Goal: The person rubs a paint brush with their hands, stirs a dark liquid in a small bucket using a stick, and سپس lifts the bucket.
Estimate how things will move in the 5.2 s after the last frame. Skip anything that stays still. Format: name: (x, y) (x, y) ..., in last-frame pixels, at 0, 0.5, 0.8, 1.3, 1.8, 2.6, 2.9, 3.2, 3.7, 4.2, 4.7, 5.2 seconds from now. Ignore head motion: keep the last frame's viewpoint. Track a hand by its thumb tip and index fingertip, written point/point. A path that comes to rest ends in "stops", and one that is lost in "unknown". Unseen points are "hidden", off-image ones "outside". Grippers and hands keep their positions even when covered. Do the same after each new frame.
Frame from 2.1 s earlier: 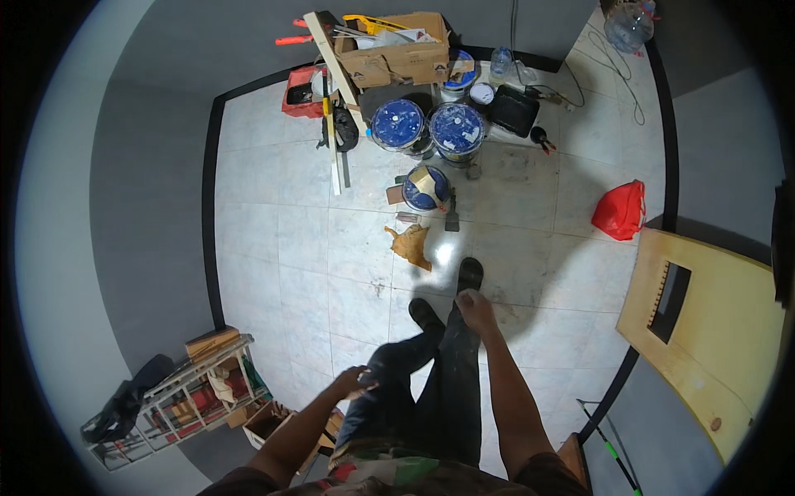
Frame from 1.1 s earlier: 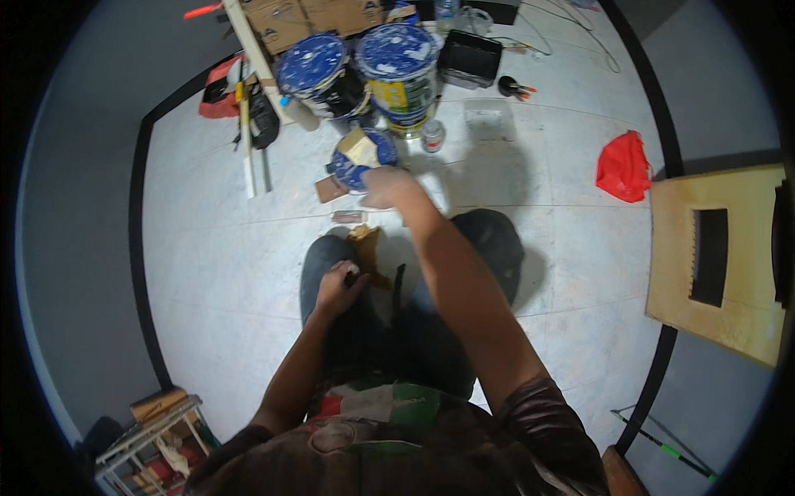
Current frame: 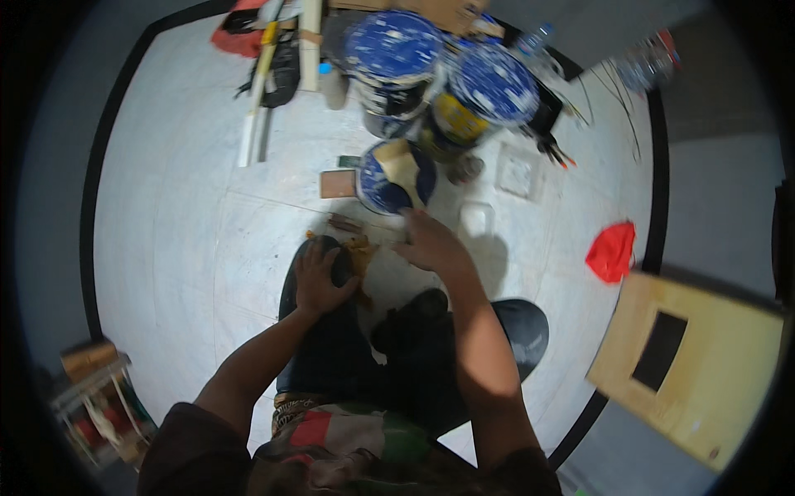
wide paint brush with pale handle: (401, 170) (401, 170) (401, 170) (401, 170) (401, 170) (401, 170) (401, 170) (401, 170) (401, 170) (404, 170) (398, 169) (452, 97)
right hand: (391, 247)/(403, 215) (392, 232)/(400, 197) (395, 234)/(406, 198) (391, 234)/(401, 197) (389, 233)/(401, 198) (385, 230)/(399, 201) (381, 232)/(396, 200) (380, 236)/(394, 201) (388, 229)/(400, 202) (413, 217)/(437, 185) (399, 203)/(413, 191) (491, 145)/(478, 152)

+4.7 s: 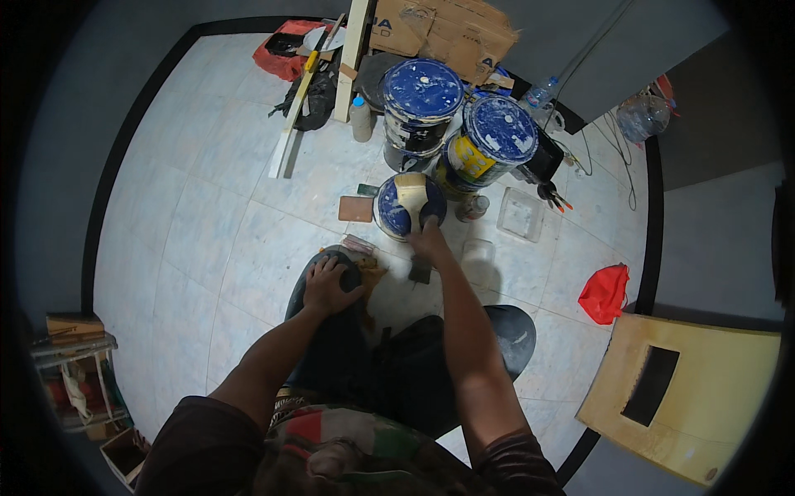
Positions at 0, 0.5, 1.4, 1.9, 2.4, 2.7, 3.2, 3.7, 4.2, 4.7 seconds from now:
wide paint brush with pale handle: (414, 198) (469, 135) (499, 178) (479, 200) (497, 229) (492, 230) (492, 225) (480, 224) (500, 257) (514, 258)
left hand: (364, 291)/(347, 266) (360, 292)/(344, 267) (374, 215)/(389, 212) (446, 142)/(479, 142) (460, 187)/(472, 195) (466, 195)/(499, 220) (467, 185)/(463, 154) (456, 189)/(503, 200) (472, 219)/(511, 232) (487, 219)/(508, 207)
right hand: (412, 229)/(424, 220) (497, 176)/(486, 181) (567, 179)/(553, 186) (540, 202)/(519, 186) (594, 238)/(559, 226) (572, 229)/(541, 222) (572, 224)/(538, 222) (566, 223)/(528, 227) (586, 246)/(551, 252) (592, 256)/(562, 259)

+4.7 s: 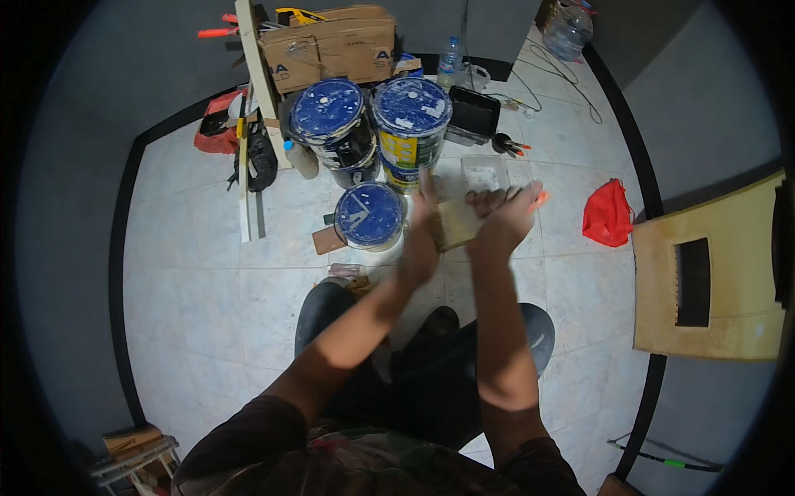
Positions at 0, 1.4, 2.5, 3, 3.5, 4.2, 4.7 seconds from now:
wide paint brush with pale handle: (463, 218) (451, 188) (468, 179) (452, 183) (423, 171) (421, 183) (411, 192)
left hand: (418, 193)/(439, 174) (384, 182)/(433, 166) (418, 221)/(386, 171) (432, 191)/(424, 169) (392, 160)/(383, 185) (385, 189)/(378, 167) (369, 179)/(371, 177)
right hand: (541, 179)/(511, 196) (533, 150)/(498, 171) (550, 163)/(518, 169) (500, 168)/(480, 173) (465, 142)/(456, 147) (453, 139)/(437, 156) (439, 144)/(423, 165)

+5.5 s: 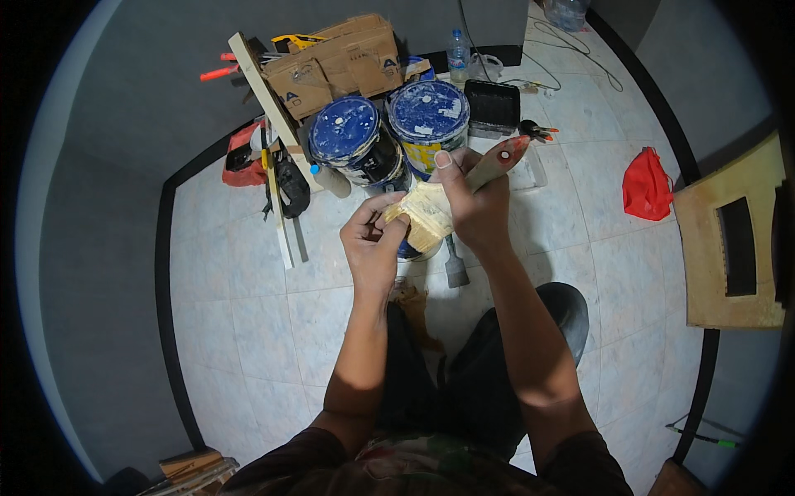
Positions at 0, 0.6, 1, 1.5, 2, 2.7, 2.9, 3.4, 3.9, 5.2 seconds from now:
wide paint brush with pale handle: (430, 207) (426, 213) (425, 211) (427, 211) (422, 217) (407, 213) (413, 220) (410, 209) (406, 208) (398, 208)
left hand: (404, 213)/(400, 192) (403, 223)/(399, 203) (412, 228)/(400, 203) (422, 235)/(404, 204) (416, 234)/(405, 208) (371, 223)/(401, 240) (382, 241)/(411, 251) (378, 210)/(382, 199) (384, 196)/(390, 192) (349, 191)/(375, 199)
right hand: (439, 157)/(445, 181) (420, 176)/(431, 188) (418, 174)/(428, 184) (419, 168)/(430, 180) (409, 181)/(423, 185) (401, 200)/(396, 198) (410, 211)/(398, 203) (411, 203)/(400, 197) (417, 188)/(405, 193) (409, 193)/(401, 197)

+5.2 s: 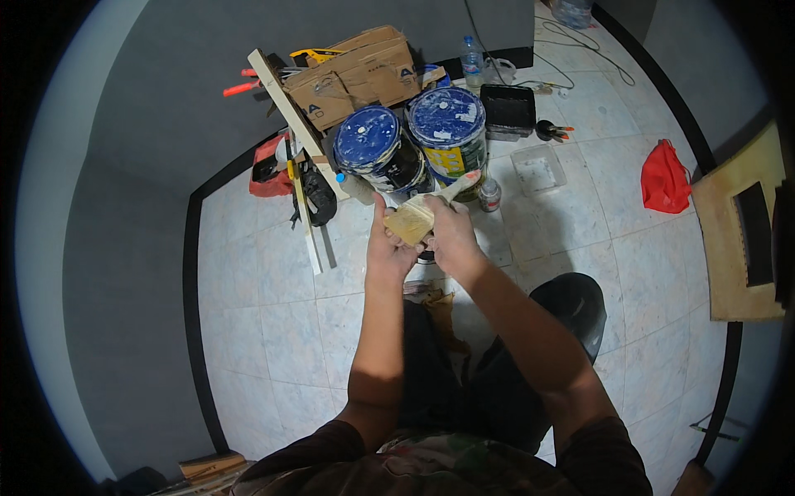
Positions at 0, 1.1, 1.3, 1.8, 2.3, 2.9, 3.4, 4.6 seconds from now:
wide paint brush with pale handle: (420, 211) (378, 231) (374, 225) (372, 225) (367, 215) (421, 205) (424, 194) (464, 170)
left hand: (372, 197)/(397, 204) (330, 227)/(369, 200) (337, 212)/(368, 187) (324, 208)/(358, 190) (314, 197)/(344, 188) (333, 184)/(391, 144) (317, 188)/(355, 134) (366, 177)/(380, 130)
right hand: (430, 197)/(422, 201) (383, 209)/(380, 214) (380, 208)/(381, 201) (383, 210)/(374, 203) (369, 227)/(362, 204) (398, 215)/(398, 195) (406, 199)/(403, 195) (439, 172)/(437, 167)

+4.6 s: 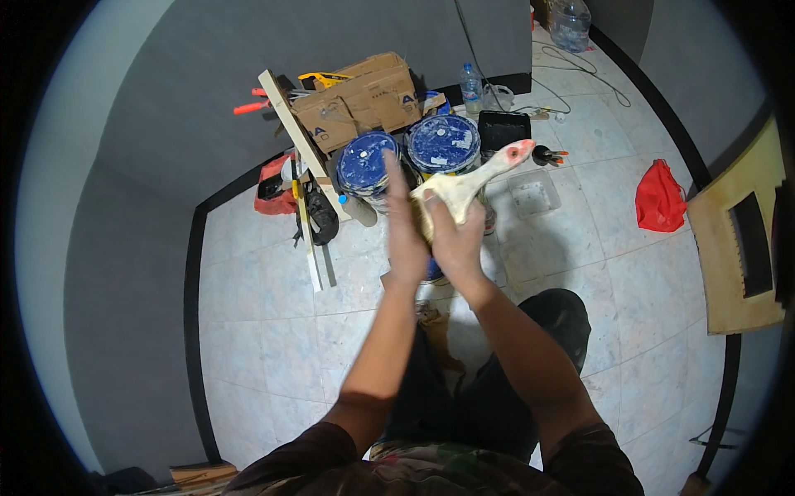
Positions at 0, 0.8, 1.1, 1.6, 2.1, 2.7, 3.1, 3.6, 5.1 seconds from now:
wide paint brush with pale handle: (450, 195) (439, 194) (442, 194) (548, 139) (616, 310) hidden hidden hidden (533, 318)
small blue bucket lid: (431, 264) (431, 264) (431, 264) (431, 264) (431, 264) (424, 253) (426, 257) (377, 244) (360, 314)
left hand: (360, 200)/(376, 157) (357, 200)/(353, 175) (413, 214)/(413, 204) (387, 266)/(401, 269) (410, 282)/(393, 267) (437, 285)/(433, 225) (440, 282)/(417, 231) (346, 251)/(374, 241) (409, 341)/(382, 323)
right hand: (428, 196)/(426, 191) (438, 186)/(431, 185) (425, 204)/(424, 193) (531, 171)/(521, 159) (588, 350)/(590, 353) (593, 293)/(600, 285) (522, 222)/(521, 190) (473, 284)/(472, 258) (470, 276)/(475, 247)

